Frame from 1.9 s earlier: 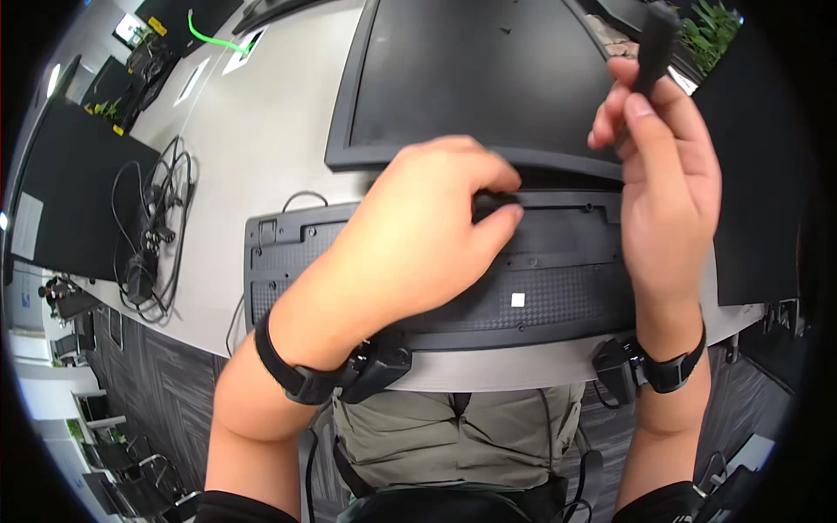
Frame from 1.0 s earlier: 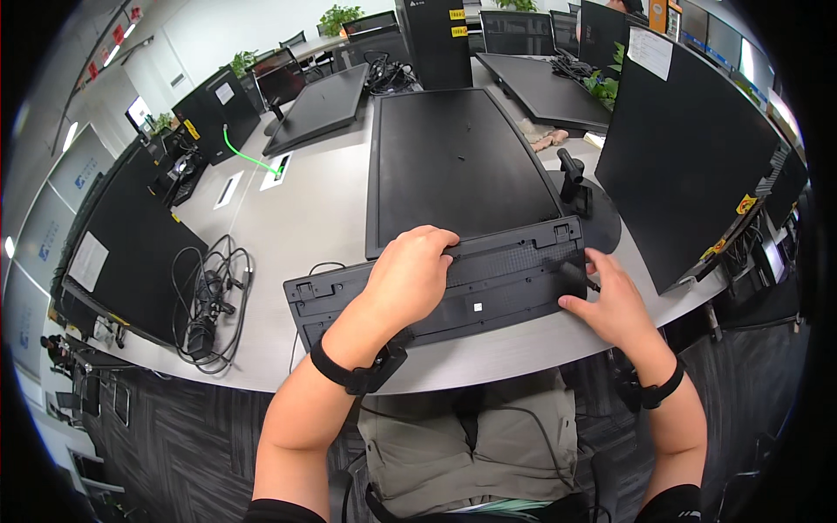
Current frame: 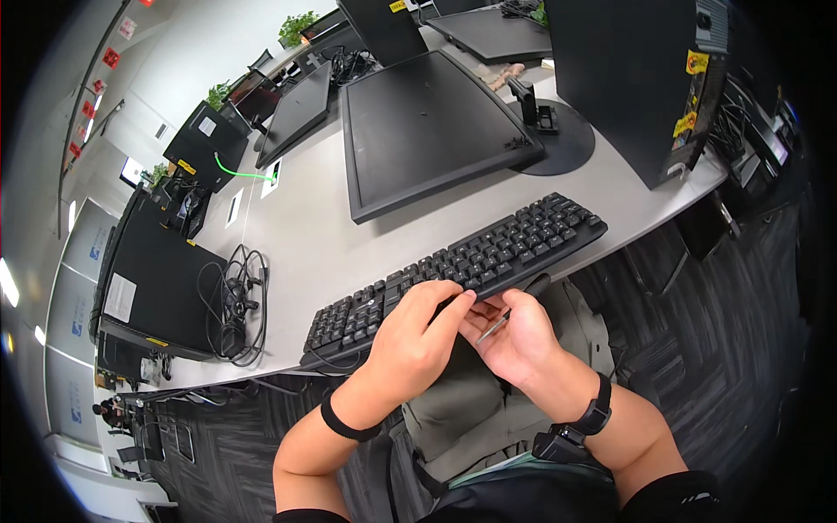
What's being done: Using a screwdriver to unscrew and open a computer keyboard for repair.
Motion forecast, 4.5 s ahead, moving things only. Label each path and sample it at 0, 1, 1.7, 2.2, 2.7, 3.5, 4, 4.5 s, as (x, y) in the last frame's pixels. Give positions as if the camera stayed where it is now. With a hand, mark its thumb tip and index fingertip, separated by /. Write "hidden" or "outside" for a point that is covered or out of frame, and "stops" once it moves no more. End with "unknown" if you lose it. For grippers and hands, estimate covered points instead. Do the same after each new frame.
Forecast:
black computer keyboard: (455, 277) (445, 243) (442, 262) (463, 249) (463, 249) (463, 249) (463, 249) (461, 274)
black-handled screwdriver: (515, 305) (557, 313) (553, 295) (552, 288) (592, 266) (643, 221) (628, 198) (652, 219)
small black screw: hidden (524, 323) (514, 303) hidden hidden hidden hidden hidden
left hand: (457, 313)/(469, 291) (400, 217)/(404, 201) (424, 224)/(429, 211) (501, 294)/(514, 280) (486, 223)/(486, 219) (494, 162)/(501, 153) (461, 161)/(474, 145) (417, 321)/(409, 272)
right hand: (493, 287)/(471, 282) (534, 280)/(486, 289) (538, 254)/(478, 269) (538, 247)/(482, 262) (574, 231)/(536, 228) (639, 193)/(624, 203) (628, 192)/(612, 188) (663, 196)/(640, 191)

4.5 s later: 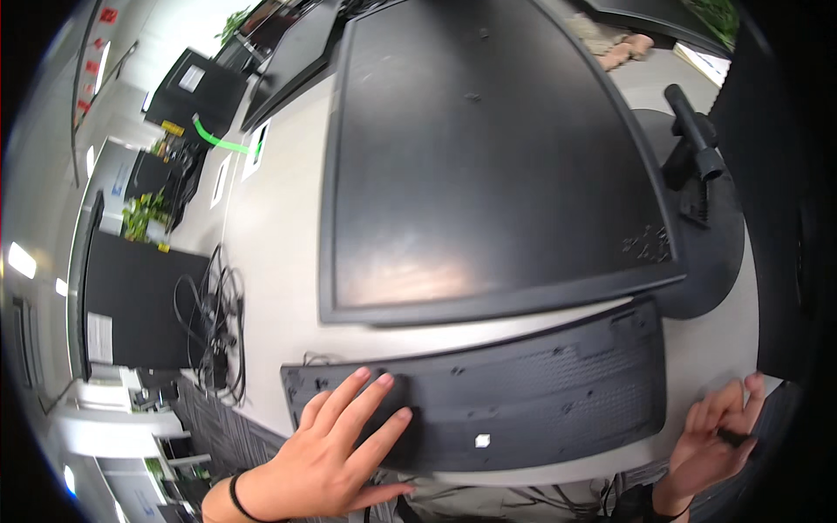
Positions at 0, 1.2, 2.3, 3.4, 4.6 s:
black computer keyboard: (484, 399) (435, 406) (417, 385) stops
black-handled screwdriver: (732, 438) (774, 386) (518, 291) (517, 322) (498, 331)
left hand: (404, 475)/(404, 421) (364, 455)/(361, 426) (454, 284)/(498, 202) (507, 353)/(533, 316) (502, 327)/(510, 304)
right hand: (757, 434)/(749, 369) (775, 393)/(772, 352) (517, 304)/(504, 288) (504, 350)/(517, 317) (496, 334)/(500, 300)

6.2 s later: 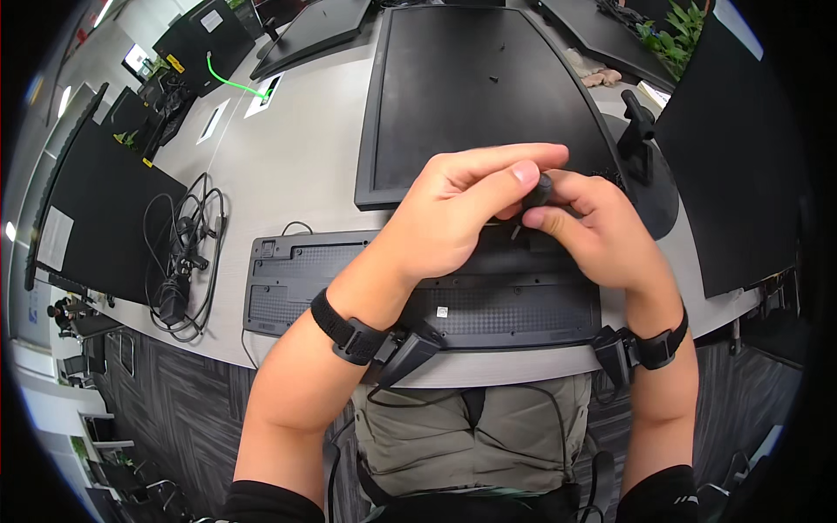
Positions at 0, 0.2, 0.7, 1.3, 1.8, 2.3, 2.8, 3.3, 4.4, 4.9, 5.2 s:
black-handled screwdriver: (534, 200) (525, 193) (522, 190) (526, 203) (519, 194) (524, 186) (525, 191) (527, 195) (549, 189) (641, 281) hidden
left hand: (536, 176)/(551, 165) (551, 188)/(538, 170) (555, 187)/(553, 168) (556, 194)/(548, 176) (548, 199)/(547, 173) (547, 197)/(530, 168) (544, 183)/(549, 153) (547, 185)/(544, 149) (561, 197)/(558, 174) (630, 313)/(633, 275) (588, 466)/(590, 450)
right hand: (525, 218)/(526, 213) (521, 211)/(516, 194) (518, 212)/(507, 173) (525, 219)/(518, 186) (521, 224)/(517, 192) (520, 215)/(518, 182) (524, 217)/(519, 184) (523, 220)/(518, 199) (544, 229)/(535, 205) (557, 256)/(547, 214) (545, 266)/(542, 217)

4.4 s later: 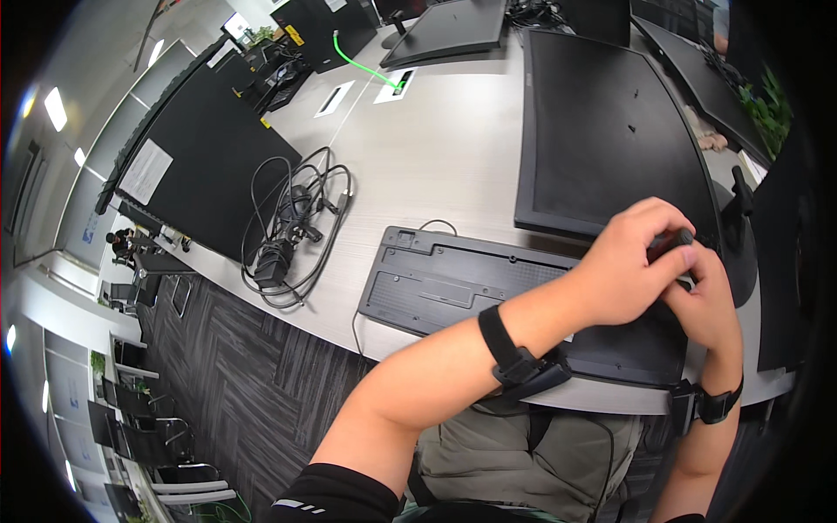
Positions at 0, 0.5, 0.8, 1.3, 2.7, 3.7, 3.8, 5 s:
black computer keyboard: (526, 307) (526, 307) (529, 318) (528, 312) (538, 326) (516, 333) (517, 334) (534, 304)
black-handled screwdriver: (672, 246) (730, 338) hidden hidden (540, 428) (578, 416) (579, 427) (594, 330)
left hand: (684, 257)/(684, 235) (717, 362)/(726, 332) (654, 488)/(657, 475) (562, 376)/(577, 308) (528, 402)/(552, 384) (568, 421)/(623, 378) (571, 423)/(628, 380) (608, 338)/(635, 303)
right hand: (659, 279)/(656, 256) (662, 306)/(663, 266) (649, 312)/(654, 267) (642, 300)/(648, 265) (665, 346)/(637, 352) (645, 373)/(603, 360) (644, 373)/(602, 361) (633, 340)/(609, 329)

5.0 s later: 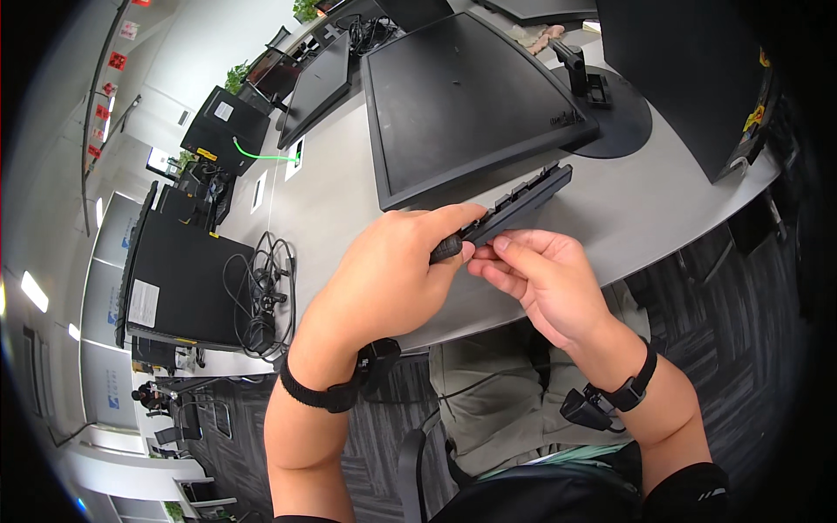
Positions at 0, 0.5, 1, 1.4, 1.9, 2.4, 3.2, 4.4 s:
black computer keyboard: (438, 261) (438, 260) (431, 269) (443, 276) (437, 283) stops
black-handled screwdriver: (447, 248) (448, 250) (430, 212) (430, 145) (451, 170) (462, 172) (461, 173) (474, 184)
left hand: (463, 247)/(474, 210) (464, 251)/(477, 213) (447, 220)/(453, 206) (426, 147)/(446, 129) (438, 145)/(455, 138) (445, 152)/(462, 139) (443, 154)/(460, 139) (486, 193)/(464, 175)
right hand: (504, 238)/(480, 242) (501, 237)/(485, 242) (533, 217)/(538, 191) (551, 214)/(556, 214) (523, 202)/(532, 191) (480, 198)/(478, 196) (478, 198)/(476, 194) (487, 212)/(482, 205)

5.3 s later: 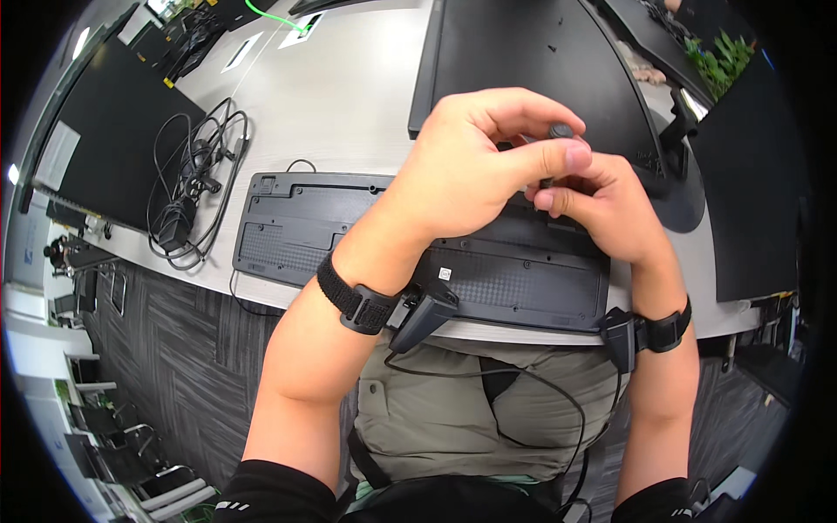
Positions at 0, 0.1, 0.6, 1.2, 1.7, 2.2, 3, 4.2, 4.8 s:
black computer keyboard: (425, 251) (425, 251) (425, 251) (425, 251) (425, 251) (425, 251) (425, 251) (415, 187) (453, 251)
black-handled screwdriver: (552, 160) (555, 157) (558, 159) (555, 158) (544, 161) (542, 156) (493, 86) (475, 166) (470, 323)
left hand: (573, 152)/(575, 131) (572, 150)/(577, 127) (577, 143)/(579, 125) (572, 152)/(565, 134) (572, 159)/(558, 145) (555, 161)/(537, 125) (522, 75)/(525, 70) (458, 175)/(455, 140) (452, 330)/(488, 277)
right hand: (542, 198)/(534, 190) (543, 195)/(536, 186) (541, 197)/(537, 190) (538, 200)/(532, 193) (534, 198)/(533, 186) (535, 204)/(529, 195) (538, 202)/(534, 179) (564, 174)/(517, 175) (549, 263)/(530, 257)

